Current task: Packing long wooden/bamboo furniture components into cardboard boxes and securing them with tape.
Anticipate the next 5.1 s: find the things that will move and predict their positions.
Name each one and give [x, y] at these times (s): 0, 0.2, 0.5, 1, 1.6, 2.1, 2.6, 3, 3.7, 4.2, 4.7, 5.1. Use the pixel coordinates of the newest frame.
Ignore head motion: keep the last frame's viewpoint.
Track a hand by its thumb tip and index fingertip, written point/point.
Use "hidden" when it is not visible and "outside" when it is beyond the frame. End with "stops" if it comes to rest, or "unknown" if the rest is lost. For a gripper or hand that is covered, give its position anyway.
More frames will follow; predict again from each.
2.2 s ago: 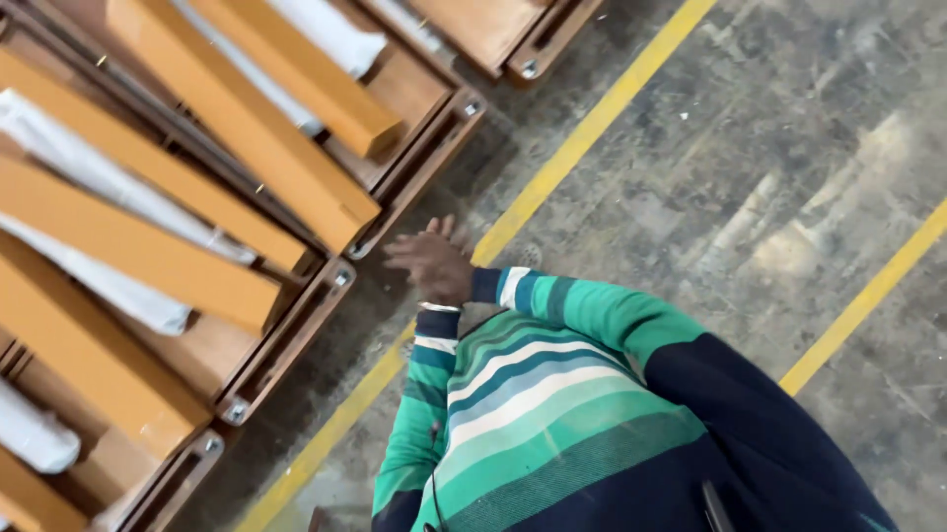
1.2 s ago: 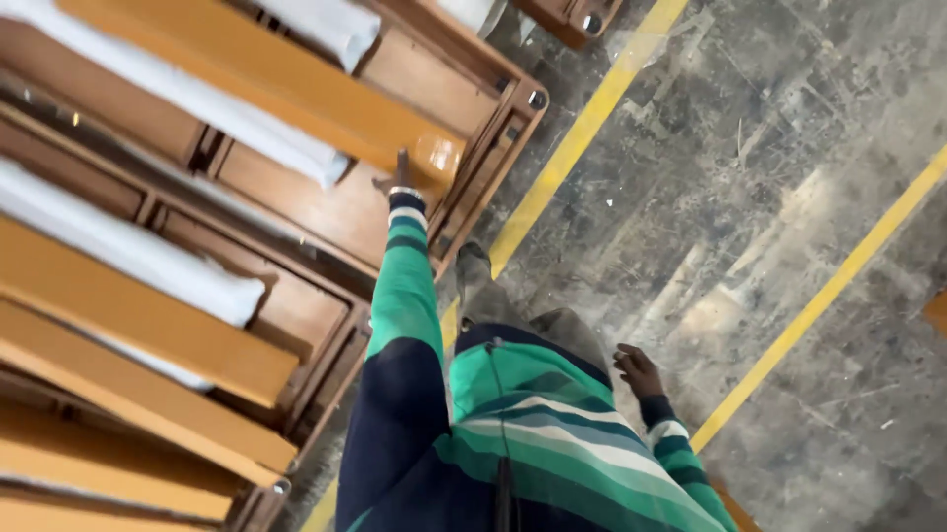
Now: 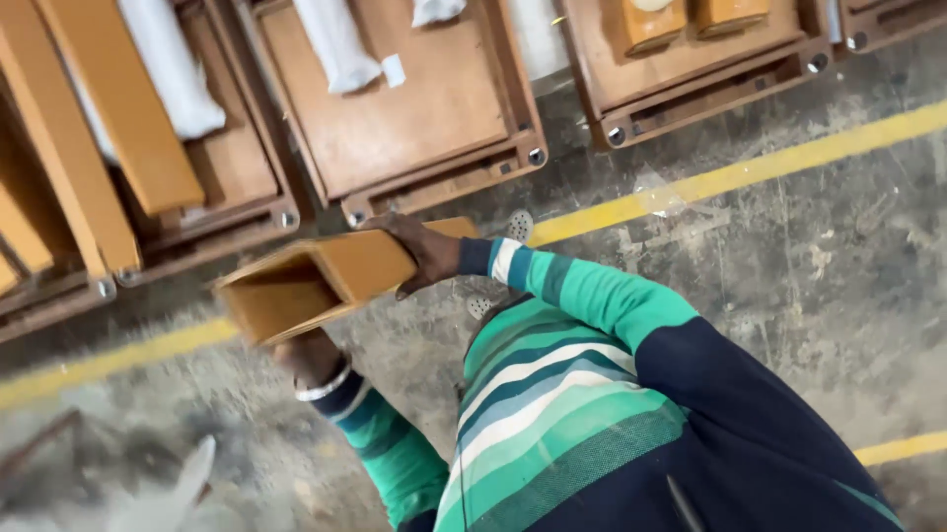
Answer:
long narrow cardboard box: [348, 270] [369, 309] [435, 308] [447, 309] [402, 302] [370, 249] [346, 236] [334, 300] [343, 357] [345, 374] [365, 335] [371, 331]
long white-wrapped furniture part: [334, 41] [334, 41] [334, 41] [334, 41] [334, 41] [334, 41] [328, 9] [341, 65] [439, 288] [442, 312] [455, 301] [450, 260]
left hand: [288, 328]/[247, 270] [360, 313]/[328, 293] [417, 293]/[408, 287] [416, 320]/[420, 312] [408, 314]/[399, 310] [396, 306]/[396, 312] [369, 290]/[373, 295] [375, 330]/[370, 328] [390, 313]/[373, 316] [382, 326]/[377, 328] [411, 282]/[399, 285] [422, 277]/[406, 279]
right hand: [397, 293]/[368, 222] [419, 316]/[401, 261] [456, 292]/[446, 262] [487, 270]/[480, 257] [419, 252]/[410, 240] unknown

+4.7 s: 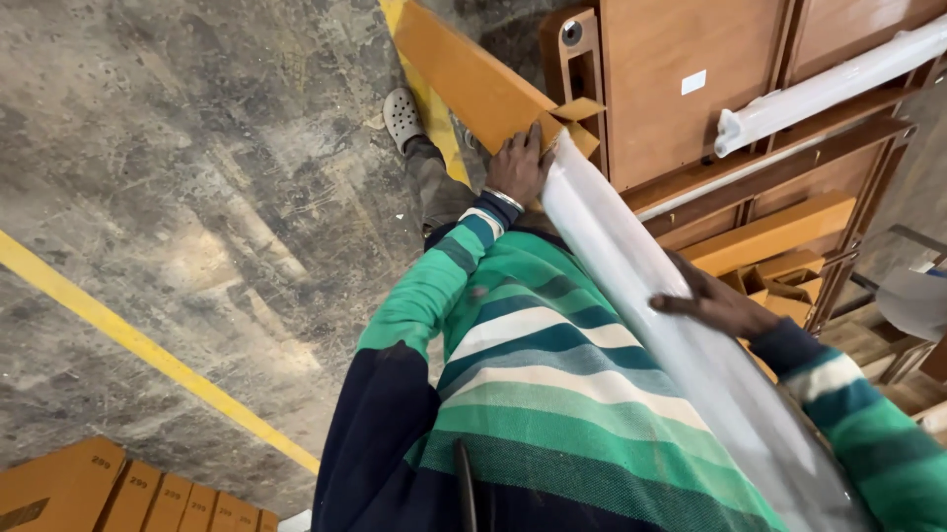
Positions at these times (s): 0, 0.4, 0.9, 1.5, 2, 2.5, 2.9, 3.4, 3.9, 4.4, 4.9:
long narrow cardboard box: [481, 86] [476, 88] [457, 47] [452, 41] [468, 45] [460, 59] [485, 78] [503, 92] [502, 92] [502, 85] [491, 102]
long white-wrapped furniture part: [673, 313] [693, 291] [691, 213] [566, 167] [507, 89] [486, 103] [509, 130] [516, 122] [505, 116] hidden hidden
left hand: [551, 155]/[533, 126] [550, 163]/[536, 133] [512, 79]/[497, 58] [498, 75]/[480, 54] [500, 74]/[484, 50] [460, 128]/[422, 115] [455, 148]/[448, 164] [475, 129]/[461, 141] [474, 130]/[461, 108] [501, 122]/[474, 104] [505, 150]/[465, 94]
right hand: [654, 306]/[661, 247] [608, 216]/[618, 179] [833, 192]/[756, 178] [609, 201]/[606, 186] [524, 104]/[566, 28] [507, 83]/[524, 55] [552, 96]/[557, 83] [571, 110]/[576, 107] [544, 114]/[545, 95] [511, 119]/[546, 72] [493, 114]/[511, 67]

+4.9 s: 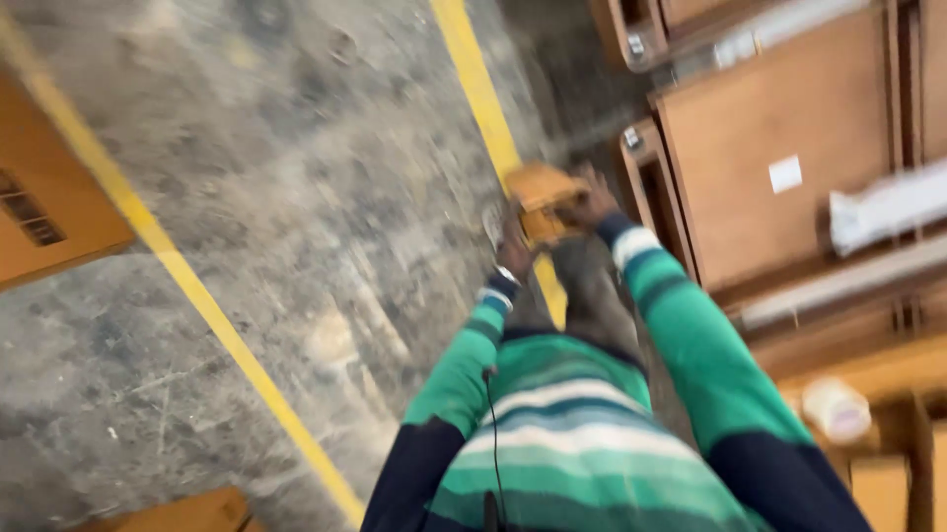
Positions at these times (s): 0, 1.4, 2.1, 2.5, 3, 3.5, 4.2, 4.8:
long narrow cardboard box: [545, 199] [561, 170] [545, 172] [539, 145] [537, 145] [585, 166] [602, 195] [590, 207]
roll of packing tape: [836, 409] [836, 409] [836, 409] [836, 409] [836, 409] [836, 409] [869, 369] [661, 258]
left hand: [554, 239]/[518, 195] [562, 197]/[548, 163] [545, 180]/[534, 134] [544, 165]/[531, 111] [543, 172]/[533, 97] [551, 185]/[556, 113] [570, 222]/[573, 165] [587, 248]/[604, 205]
right hand: [550, 209]/[567, 171] [573, 159]/[569, 135] [550, 166]/[538, 133] [550, 144]/[544, 107] [546, 159]/[545, 106] [680, 269]/[714, 272] [818, 370]/[842, 370] [641, 279]/[645, 269]

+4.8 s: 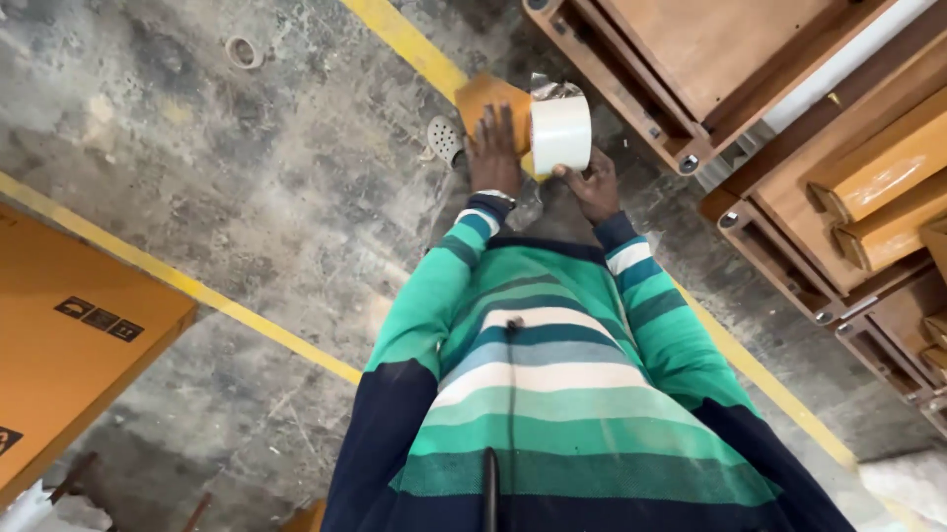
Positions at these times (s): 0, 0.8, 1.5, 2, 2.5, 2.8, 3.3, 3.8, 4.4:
long narrow cardboard box: [491, 109] [482, 121] [467, 106] [494, 121] [494, 109] [494, 104] [483, 98] [494, 131] [454, 61]
roll of packing tape: [561, 134] [548, 171] [519, 162] [522, 175] [519, 147] [527, 134] [526, 144] [514, 157] [470, 102]
left hand: [512, 153]/[501, 101] [517, 146]/[528, 127] [507, 148]/[519, 145] [504, 126]/[501, 137] [501, 108]/[494, 117] [503, 99]/[494, 105] [507, 129]/[505, 105] [503, 105]/[498, 89] [456, 93]/[417, 41]
right hand: [557, 164]/[561, 151] [555, 199]/[557, 186] [526, 196]/[527, 175] [516, 170]/[533, 171] [512, 142]/[532, 142] [515, 127]/[542, 132] [522, 144]/[542, 149] [512, 160]/[528, 163] [464, 82]/[488, 93]

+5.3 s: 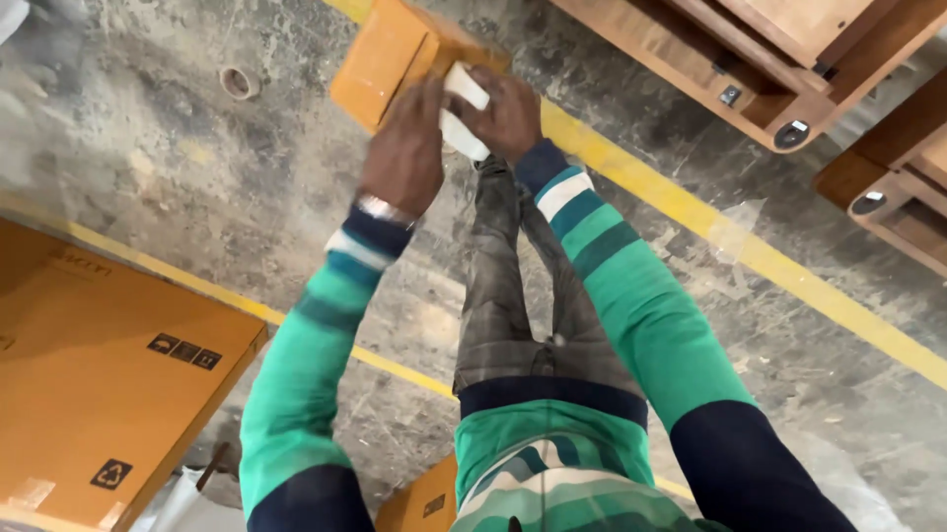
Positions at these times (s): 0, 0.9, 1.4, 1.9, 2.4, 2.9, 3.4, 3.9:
long narrow cardboard box: [402, 66] [416, 72] [363, 49] [407, 57] [416, 76] [415, 119] [359, 78] hidden
roll of packing tape: [466, 112] [503, 125] [375, 9] [379, 42] [470, 116] [469, 134] [420, 176] [602, 263]
left hand: [434, 121]/[427, 67] [496, 99]/[490, 97] [446, 64]/[423, 65] [455, 175]/[446, 167] [391, 56]/[391, 1] [395, 83]/[425, 89] [341, 138]/[260, 74] unknown
right hand: [446, 99]/[464, 76] [499, 110]/[496, 92] [355, 108]/[336, 88] [361, 119]/[331, 97] [503, 123]/[498, 114] [494, 118]/[489, 117] [428, 154]/[433, 151] [621, 244]/[626, 232]

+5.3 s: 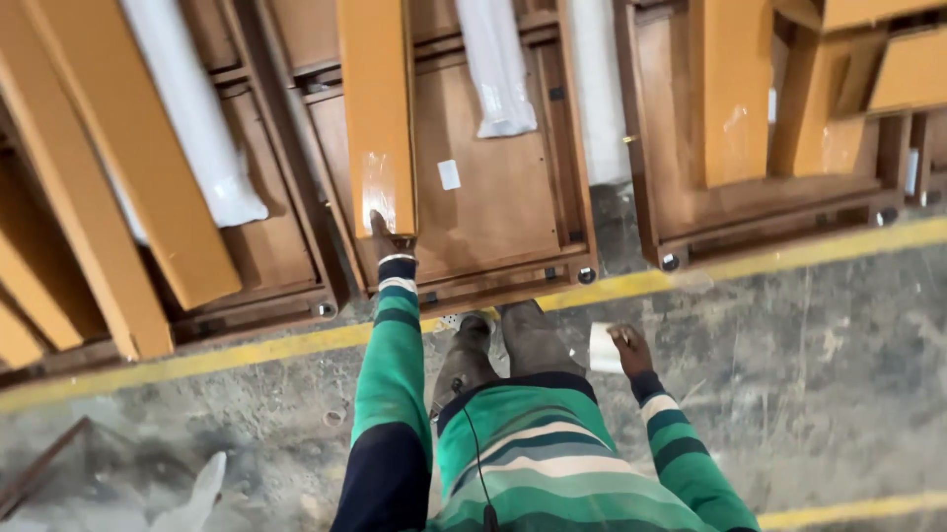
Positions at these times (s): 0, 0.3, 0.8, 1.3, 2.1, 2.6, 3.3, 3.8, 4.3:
long narrow cardboard box: [377, 115] [391, 114] [391, 114] [391, 114] [391, 114] [391, 114] [406, 121] [413, 137] [406, 122]
roll of packing tape: [608, 349] [562, 320] [489, 299] [525, 248] [503, 300] [481, 298] [360, 243] [391, 243] [423, 252]
long white-wrapped furniture part: [494, 66] [494, 66] [494, 66] [494, 66] [494, 66] [494, 66] [508, 30] [492, 93] [488, 97]
left hand: [368, 214]/[378, 207] [424, 240]/[416, 245] [488, 307]/[498, 280] [560, 213]/[538, 171] [538, 263]/[522, 242] [514, 257]/[493, 235] [379, 221]/[358, 201] [410, 207]/[385, 189] [454, 203]/[412, 182]
right hand: [613, 331]/[609, 331] [562, 323]/[559, 320] [519, 299]/[522, 274] [611, 199]/[637, 172] unknown

